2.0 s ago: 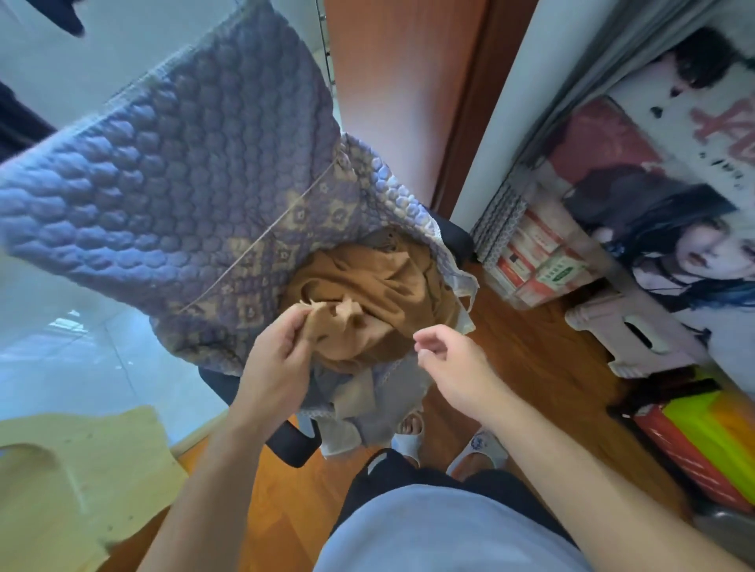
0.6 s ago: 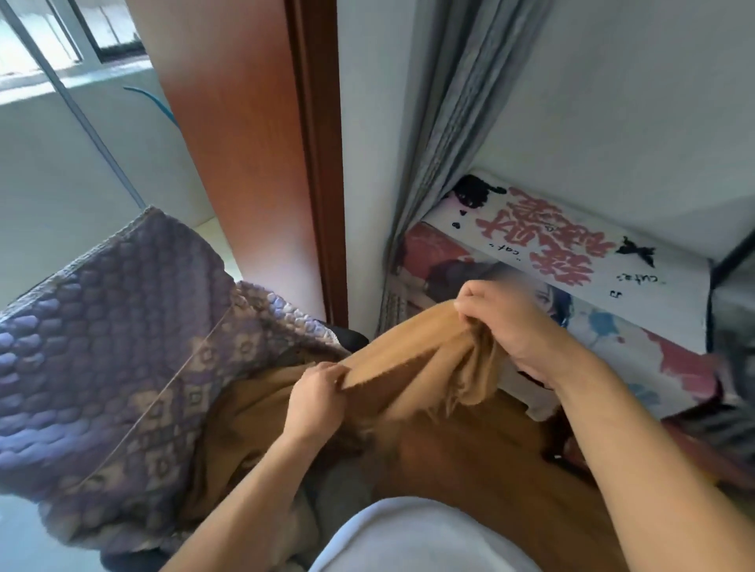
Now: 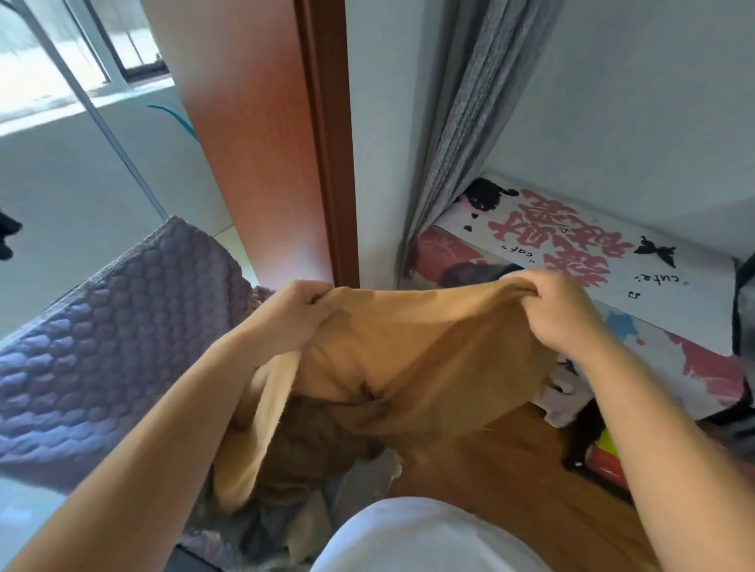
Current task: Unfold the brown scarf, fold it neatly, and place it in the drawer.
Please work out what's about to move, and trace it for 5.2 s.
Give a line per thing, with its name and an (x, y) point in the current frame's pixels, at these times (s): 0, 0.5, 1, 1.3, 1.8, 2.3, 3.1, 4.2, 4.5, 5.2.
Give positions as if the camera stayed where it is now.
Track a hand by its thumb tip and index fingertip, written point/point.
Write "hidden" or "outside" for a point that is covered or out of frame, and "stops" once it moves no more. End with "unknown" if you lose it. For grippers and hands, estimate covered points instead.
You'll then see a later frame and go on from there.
brown fringed scarf: (372, 372) (362, 357) (390, 291) (405, 287) (422, 322) (466, 366) (537, 400) outside outside (691, 178)
left hand: (339, 295)/(340, 318) (307, 265)/(296, 259) (278, 136)/(282, 143) (296, 143)/(301, 151) (485, 197)/(496, 201) (402, 254)/(412, 264) (441, 313)/(454, 327) outside outside outside
right hand: (526, 288)/(501, 277) (508, 334)/(513, 331) (605, 168)/(599, 167) (648, 161)/(637, 179) (475, 248)/(466, 187) (644, 252)/(642, 245) (699, 270)/(721, 223) unknown

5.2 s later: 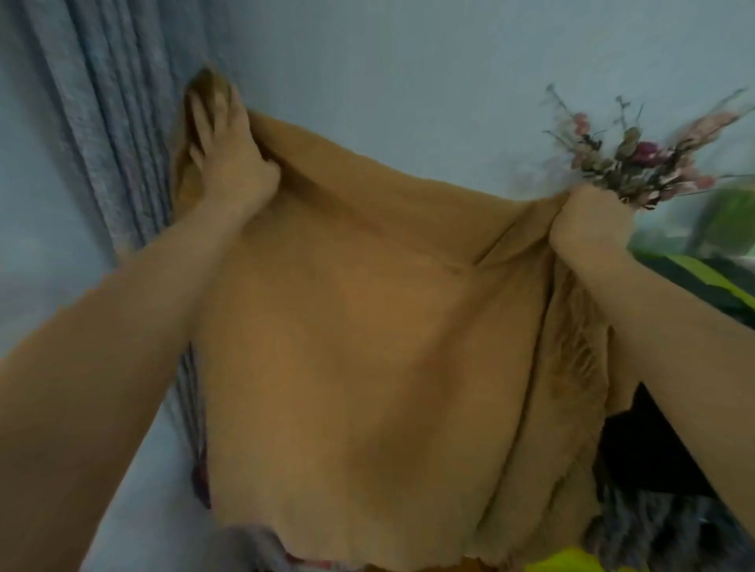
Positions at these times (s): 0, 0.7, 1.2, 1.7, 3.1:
brown fringed scarf: (395, 354) (380, 338) (392, 382) (380, 391) (496, 389)
left hand: (261, 166)/(225, 89) (315, 237)/(296, 206) (334, 362)/(324, 342) (228, 412)/(226, 396) (602, 332)/(622, 345)
right hand: (581, 213)/(572, 215) (518, 254)/(520, 249) (444, 356)/(461, 332) (473, 462)/(503, 426) (754, 284)/outside

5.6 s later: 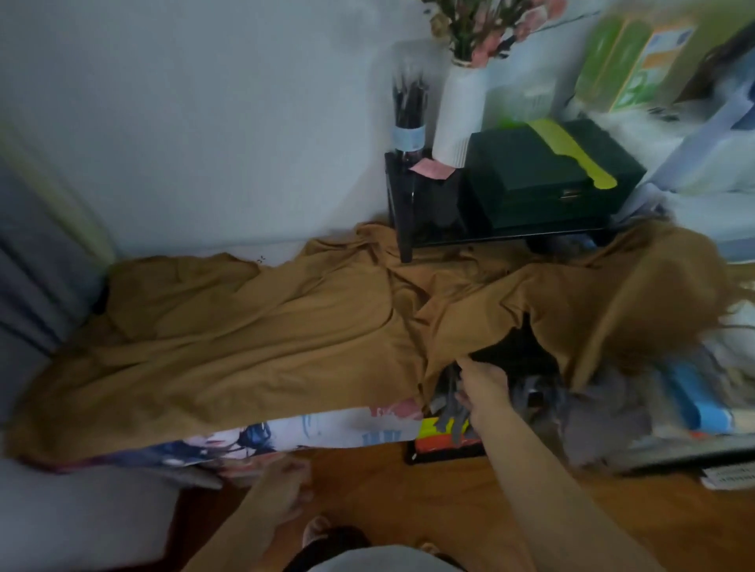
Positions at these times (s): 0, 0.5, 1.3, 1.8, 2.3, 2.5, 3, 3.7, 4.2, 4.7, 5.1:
brown fringed scarf: (372, 330) (313, 336) (210, 347) (239, 335) (141, 188) (164, 240) (229, 322) (237, 330) (223, 347) (245, 344) (323, 335)

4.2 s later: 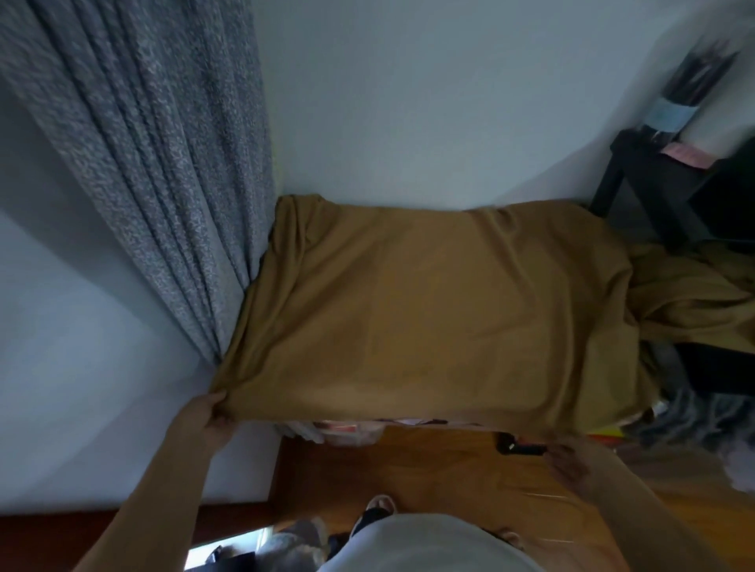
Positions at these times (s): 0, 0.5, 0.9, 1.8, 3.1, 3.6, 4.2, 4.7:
brown fringed scarf: (454, 313) (479, 314) (589, 319) (560, 320) (430, 309) (430, 306) (454, 300) (454, 303)
left hand: (227, 394)/(232, 390) (400, 372)/(382, 356) (621, 401)/(637, 397) outside (323, 359)/(332, 371) (262, 372)/(240, 393) (345, 343)/(367, 312) (393, 373)/(386, 350)
right hand: (557, 442)/(553, 440) (642, 460)/(636, 460) outside outside (335, 378)/(337, 366) (387, 331)/(387, 325) (463, 295)/(449, 306) (536, 332)/(521, 339)

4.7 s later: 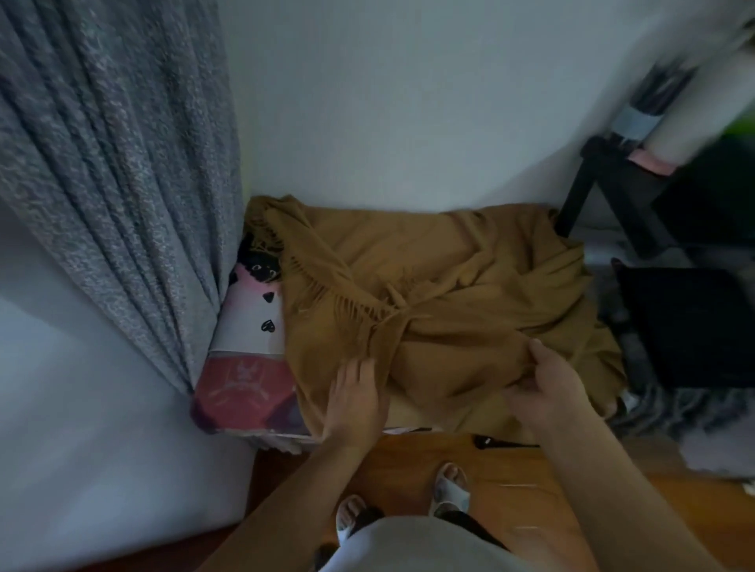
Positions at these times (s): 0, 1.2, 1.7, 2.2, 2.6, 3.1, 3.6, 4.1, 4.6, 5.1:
brown fringed scarf: (442, 313) (450, 327) (443, 325) (450, 326) (456, 342) (435, 337) (446, 331) (447, 331) (441, 327) (443, 325)
left hand: (382, 387)/(374, 363) (294, 376)/(298, 360) (283, 377)/(283, 365) (302, 374)/(309, 366) (311, 366)/(322, 353) (289, 368)/(305, 370) (320, 364)/(336, 355) (316, 370)/(332, 362) (311, 366)/(313, 357) (319, 357)/(324, 355)
right hand: (527, 342)/(510, 348) (343, 328)/(338, 330) (482, 191)/(477, 198) (503, 340)/(499, 341) (319, 365)/(304, 348) (479, 275)/(467, 276) (341, 369)/(337, 340) (346, 372)/(344, 364) (429, 333)/(428, 333) (397, 307)/(394, 295)

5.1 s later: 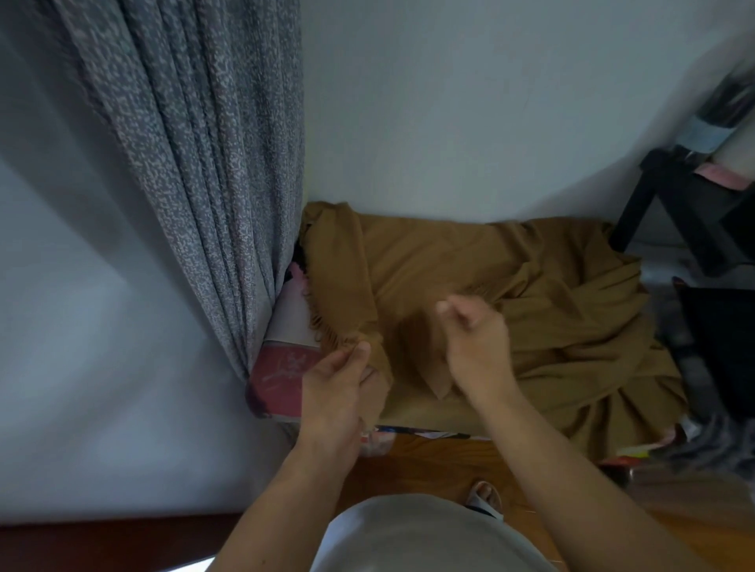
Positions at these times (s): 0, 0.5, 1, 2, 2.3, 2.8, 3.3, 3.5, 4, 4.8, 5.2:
brown fringed scarf: (490, 324) (487, 331) (487, 331) (523, 310) (550, 292) (578, 213) (577, 189) (580, 175) (536, 241) (554, 210) (504, 333)
left hand: (369, 345)/(374, 344) (357, 351)/(378, 353) (363, 357)/(373, 346) (384, 39)/(457, 32) outside outside outside outside outside (282, 55)/(315, 34) (302, 454)/(304, 436)
right hand: (444, 305)/(441, 294) (371, 365)/(364, 339) (363, 375)/(355, 351) (527, 193)/(541, 126) (508, 107)/outside (727, 64)/(707, 26) outside outside (493, 293)/(497, 275) (754, 140)/(740, 128) (561, 415)/(545, 395)

